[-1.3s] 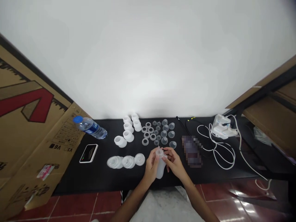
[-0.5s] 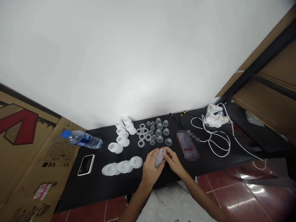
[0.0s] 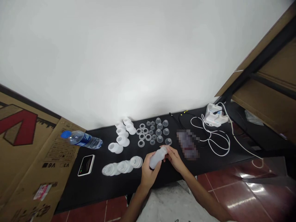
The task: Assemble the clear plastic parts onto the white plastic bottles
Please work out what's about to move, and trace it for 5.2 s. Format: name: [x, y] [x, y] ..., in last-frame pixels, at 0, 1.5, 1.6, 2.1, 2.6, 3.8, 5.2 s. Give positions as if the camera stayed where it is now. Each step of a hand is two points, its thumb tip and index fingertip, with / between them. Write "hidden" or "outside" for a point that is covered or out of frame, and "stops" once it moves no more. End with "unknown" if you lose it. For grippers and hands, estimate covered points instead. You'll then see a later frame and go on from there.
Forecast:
left hand: [159, 161]/[156, 154] [158, 159]/[156, 152] [157, 158]/[156, 152] [152, 154]/[152, 155] [153, 158]/[150, 153] [154, 159]/[151, 153] [155, 160]/[153, 154]
right hand: [167, 148]/[161, 148] [166, 148]/[165, 147] [165, 149]/[165, 148] [163, 155]/[162, 148] [164, 150]/[165, 152] [165, 149]/[168, 156] [163, 151]/[162, 152]

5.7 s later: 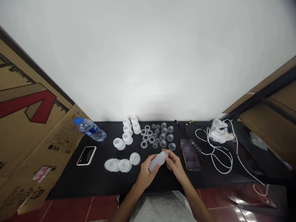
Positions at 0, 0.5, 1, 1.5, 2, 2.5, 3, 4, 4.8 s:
white plastic bottle: [156, 162] [157, 162] [155, 163] [154, 161] [153, 159] [153, 162] [151, 165] [156, 161] [155, 159]
clear screw collar with nipple: [164, 155] [164, 154] [162, 154] [160, 152] [158, 151] [160, 154] [159, 158] [165, 155] [163, 154]
clear dome cap: [172, 147] [172, 147] [172, 147] [172, 147] [169, 152] stops
left hand: [158, 164]/[157, 156] [159, 166]/[159, 156] [157, 166]/[158, 158] [156, 162]/[155, 155] [154, 160]/[153, 154] [154, 163]/[153, 158] [153, 166]/[152, 160] [158, 162]/[157, 155] [157, 161]/[156, 154]
right hand: [166, 156]/[162, 151] [164, 156]/[160, 154] [164, 158]/[160, 154] [169, 151]/[167, 148] [169, 152]/[169, 147] [167, 153]/[168, 149] [172, 151]/[171, 148] [172, 151]/[172, 150] [165, 157]/[171, 150]

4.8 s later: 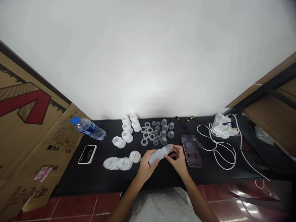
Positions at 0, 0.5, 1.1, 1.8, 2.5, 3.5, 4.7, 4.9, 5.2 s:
white plastic bottle: [155, 157] [156, 157] [156, 157] [157, 157] [158, 157] [159, 158] [162, 159] [162, 158] [163, 156]
clear screw collar with nipple: [164, 151] [164, 151] [164, 150] [165, 151] [165, 151] [167, 152] [169, 156] [169, 154] [170, 150]
clear dome cap: [168, 149] [167, 148] [168, 148] [168, 149] [168, 149] [170, 151] [173, 154] [173, 152] [173, 148]
left hand: [158, 159]/[157, 152] [158, 160]/[156, 152] [158, 161]/[157, 152] [159, 161]/[158, 152] [159, 161]/[158, 153] [161, 162]/[161, 151] stops

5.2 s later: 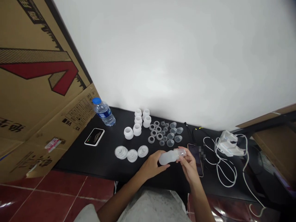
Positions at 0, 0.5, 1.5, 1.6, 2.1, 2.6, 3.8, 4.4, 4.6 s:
white plastic bottle: [167, 158] [162, 139] [138, 143] stops
clear screw collar with nipple: [177, 154] [168, 139] [138, 139] stops
clear dome cap: [181, 153] [172, 139] [139, 138] stops
clear screw ring: [151, 139] [151, 139] [151, 139] [151, 139] [151, 139] [151, 140] [174, 151] [167, 152] [165, 152]
clear silicone nipple: [162, 143] [162, 143] [162, 143] [162, 143] [162, 143] [162, 143] [163, 148] [161, 152] [161, 151]
left hand: [168, 165]/[168, 155] [165, 161]/[167, 162] [162, 163]/[165, 158] [162, 163]/[164, 159] [164, 161]/[167, 163] [161, 164]/[165, 162] [164, 150]/[167, 149] [163, 153]/[166, 151] [163, 157]/[167, 149]
right hand: [179, 155]/[179, 148] [167, 143]/[170, 134] [137, 142]/[137, 135] [138, 140]/[138, 134] [168, 148]/[166, 152] [153, 146]/[152, 142] [178, 153]/[173, 155] [171, 153]/[167, 158] [169, 153]/[166, 156]

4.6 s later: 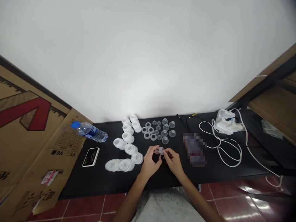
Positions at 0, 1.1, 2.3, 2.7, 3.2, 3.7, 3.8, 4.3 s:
clear silicone nipple: [157, 151] [160, 151] [160, 152] [162, 153] stops

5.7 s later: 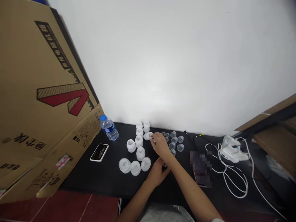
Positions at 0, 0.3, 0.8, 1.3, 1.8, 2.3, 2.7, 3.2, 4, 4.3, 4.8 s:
clear screw ring: [165, 165] [168, 162] [161, 155] [167, 160] [173, 166] [179, 164] [178, 166] [178, 171] [179, 177] [177, 178] [176, 166]
clear silicone nipple: hidden [169, 162] [161, 155] [167, 160] [173, 166] [179, 164] hidden hidden [182, 178] [180, 181] [179, 167]
white plastic bottle: [148, 136] [157, 139] [181, 158] [166, 162] [169, 161] [169, 162] [170, 165] [168, 170] [167, 174] [165, 174] [165, 168]
left hand: [170, 167]/[171, 161] [170, 166]/[168, 158] [160, 157]/[161, 152] [168, 164]/[167, 156] [170, 169]/[172, 162] [171, 167]/[167, 159] [168, 165]/[169, 160] [172, 174]/[169, 168] [169, 170]/[168, 172] [162, 167]/[164, 170] [162, 163]/[163, 167]
right hand: [151, 139]/[149, 138] [165, 137]/[163, 139] [192, 161]/[189, 164] [175, 162]/[172, 165] [169, 166]/[171, 163] [176, 163]/[176, 156] [181, 161]/[172, 159] [181, 163]/[169, 167] [179, 175]/[172, 166] [172, 181]/[167, 167] [173, 166]/[176, 165]

